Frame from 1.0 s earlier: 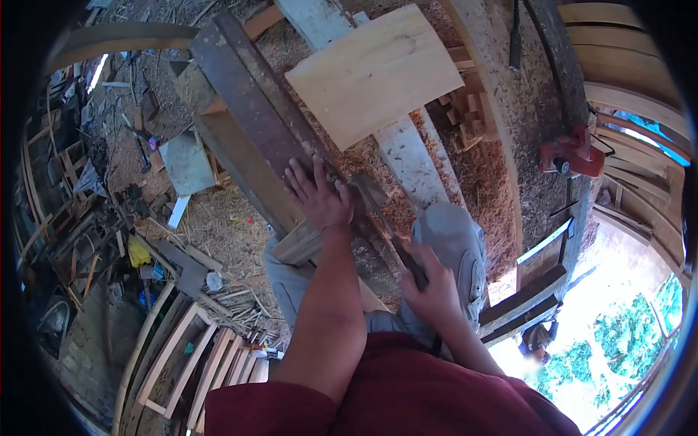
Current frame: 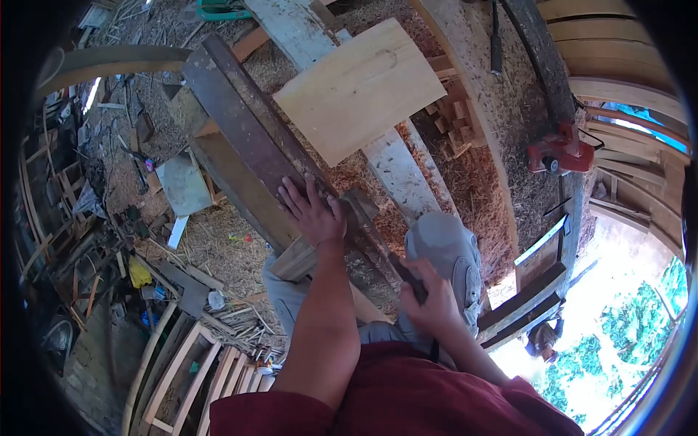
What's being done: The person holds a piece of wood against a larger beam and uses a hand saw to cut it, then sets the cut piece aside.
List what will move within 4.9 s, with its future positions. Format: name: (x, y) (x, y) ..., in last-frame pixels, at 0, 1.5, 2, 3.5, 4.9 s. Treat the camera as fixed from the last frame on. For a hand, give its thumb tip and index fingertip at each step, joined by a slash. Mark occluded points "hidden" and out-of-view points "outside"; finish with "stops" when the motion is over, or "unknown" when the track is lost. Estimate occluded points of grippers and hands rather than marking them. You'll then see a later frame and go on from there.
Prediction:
hand saw with dark handle: (385, 251) (358, 213) (353, 218) (445, 330) (473, 316)
short grey-brown wood piece: (306, 250) (307, 250) (312, 248) (313, 248) (336, 249)
left hand: (329, 196)/(308, 174) (327, 197)/(304, 175) (327, 196)/(304, 175) (354, 202)/(330, 180) (354, 244)/(325, 236)
right hand: (397, 282)/(400, 260) (379, 232)/(377, 219) (368, 224)/(365, 215) (440, 343)/(436, 330) (455, 335)/(449, 316)

